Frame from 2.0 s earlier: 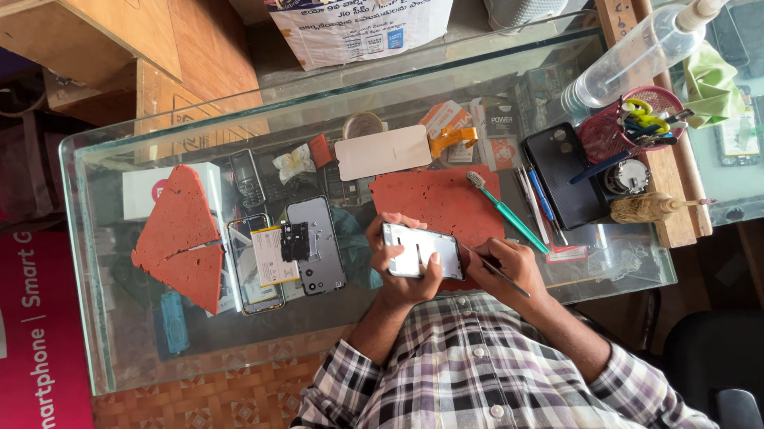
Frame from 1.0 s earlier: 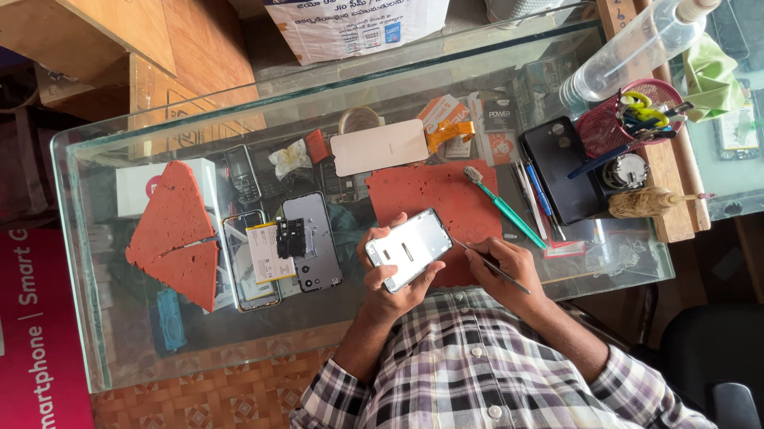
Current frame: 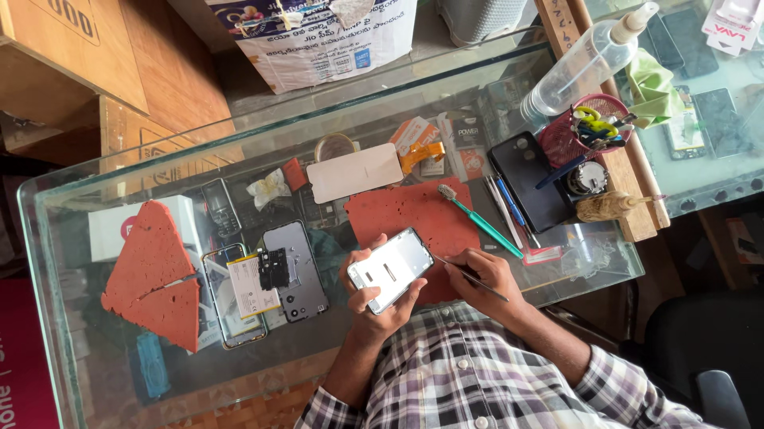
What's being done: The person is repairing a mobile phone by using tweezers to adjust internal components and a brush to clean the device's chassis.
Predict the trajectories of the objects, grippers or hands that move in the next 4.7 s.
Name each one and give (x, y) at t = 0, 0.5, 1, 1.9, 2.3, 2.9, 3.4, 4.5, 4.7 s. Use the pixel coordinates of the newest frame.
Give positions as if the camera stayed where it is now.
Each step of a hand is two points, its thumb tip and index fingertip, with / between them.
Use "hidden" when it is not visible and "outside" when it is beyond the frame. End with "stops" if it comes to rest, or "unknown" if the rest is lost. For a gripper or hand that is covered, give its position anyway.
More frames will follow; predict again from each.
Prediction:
silver phone chassis: (390, 271) (390, 266) (388, 267) (384, 268) (392, 269) (426, 284) (420, 279) stops
metal tweezers: (473, 279) (474, 276) (469, 276) (468, 278) (482, 265) (451, 256) (446, 248) (452, 249) (456, 258)
left hand: (425, 281)/(378, 280) (423, 279)/(380, 277) (422, 280)/(378, 277) (398, 279)/(369, 247) (427, 288)/(380, 293) (422, 259)/(405, 234) (406, 249)/(401, 239) stops
right hand: (450, 270)/(452, 266) (451, 265)/(453, 261) (447, 268)/(449, 264) (448, 279)/(456, 277) (459, 247)/(450, 233) (430, 256)/(423, 233) (430, 247)/(429, 232) (431, 245)/(433, 238) (435, 252)/(436, 243)

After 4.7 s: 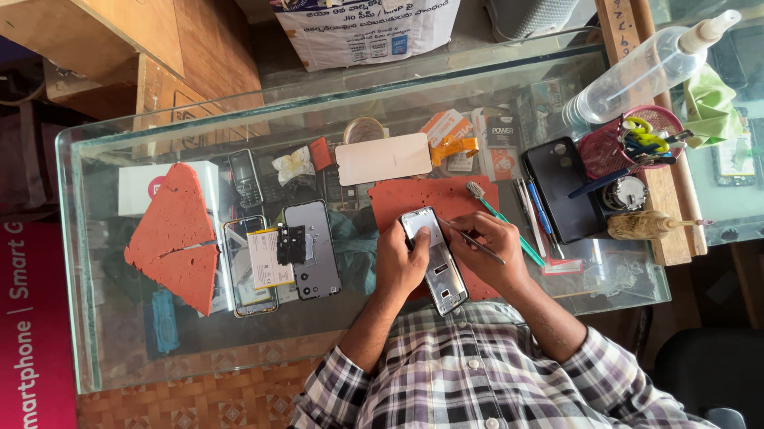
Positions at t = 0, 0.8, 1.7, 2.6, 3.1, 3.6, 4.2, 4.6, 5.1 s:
silver phone chassis: (433, 261) (433, 252) (416, 229) (418, 228) (422, 229) (418, 229) (428, 243) stops
metal tweezers: (474, 242) (523, 298) (486, 235) (487, 234) (511, 259) (499, 253) (466, 220) (466, 228) (498, 298)
left hand: (425, 229)/(420, 220) (421, 228)/(415, 219) (404, 234)/(375, 224) (405, 233)/(376, 224) (413, 239)/(384, 230) (416, 246)/(385, 221) (433, 250)/(405, 216) stops
right hand: (453, 234)/(455, 224) (492, 284)/(494, 279) (465, 223)/(468, 214) (465, 219)/(468, 212) (482, 248)/(484, 244) (474, 241)/(476, 233) (442, 211)/(444, 198) (442, 219)/(446, 209) (476, 290)/(479, 284)

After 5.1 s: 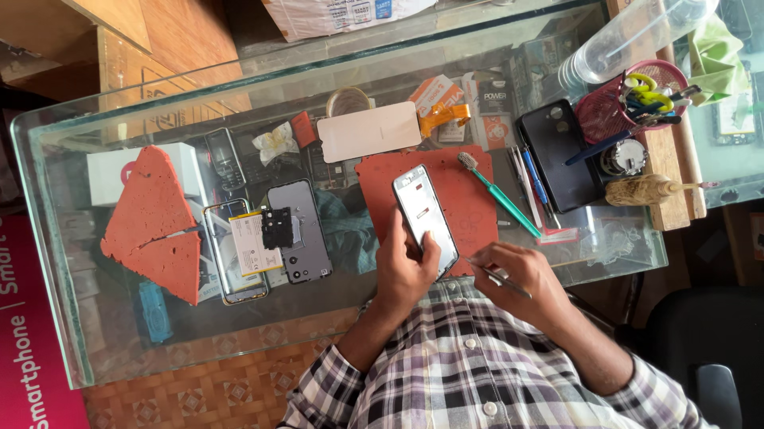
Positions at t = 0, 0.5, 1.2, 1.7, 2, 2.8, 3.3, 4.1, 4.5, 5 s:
silver phone chassis: (425, 222) (413, 218) (409, 220) (413, 232) (408, 229) (415, 221) stops
metal tweezers: (500, 280) (532, 211) (533, 198) (534, 189) stops
green toothbrush: (500, 195) (500, 195) (492, 204) (490, 234) (480, 238) (496, 276) (433, 213) (415, 213) (434, 204) (505, 281)
left hand: (431, 233)/(402, 198) (417, 224)/(392, 205) (422, 221)/(414, 219) (425, 229)/(398, 195) (423, 227)/(394, 195) (421, 215)/(393, 196) (419, 215)/(394, 194) (421, 212)/(388, 184) (425, 216)/(394, 188) (415, 213)/(387, 190)
right hand: (477, 272)/(480, 266) (526, 213)/(516, 196) (483, 208)/(493, 195) (486, 251)/(480, 208) (475, 263)/(469, 213) (497, 296)/(480, 247) (441, 223)/(420, 180) (422, 218)/(407, 202) (436, 209)/(421, 168) (515, 289)/(487, 247)

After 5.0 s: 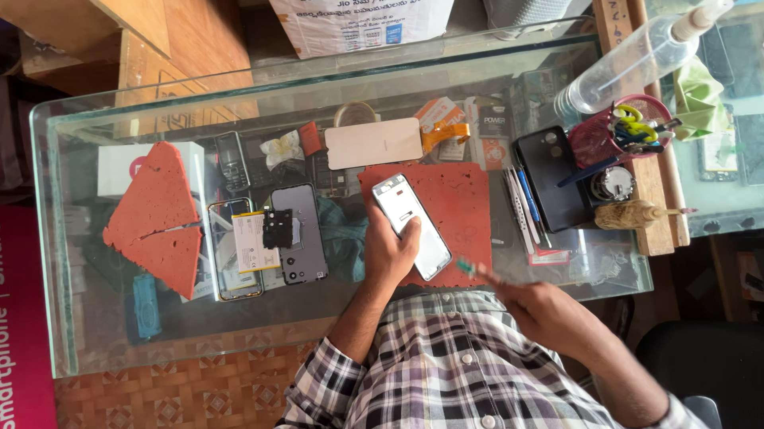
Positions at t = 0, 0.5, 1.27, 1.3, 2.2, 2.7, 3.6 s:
silver phone chassis: (412, 226) (416, 218) (447, 257) (447, 261) (431, 248) (430, 244) (470, 222)
green toothbrush: (495, 281) (491, 268) (492, 209) (486, 210) (455, 229) (489, 305) (514, 224)
left hand: (414, 219)/(389, 195) (421, 220)/(393, 199) (434, 254)/(437, 229) (443, 251)/(441, 231) (425, 225)/(419, 221) (422, 223)/(418, 219) (563, 247)/(551, 196)
right hand: (507, 297)/(481, 255) (489, 296)/(475, 248) (468, 226)/(467, 219) (462, 227)/(463, 218) (452, 245)/(445, 204) (493, 331)/(476, 279) (620, 255)/(659, 248)

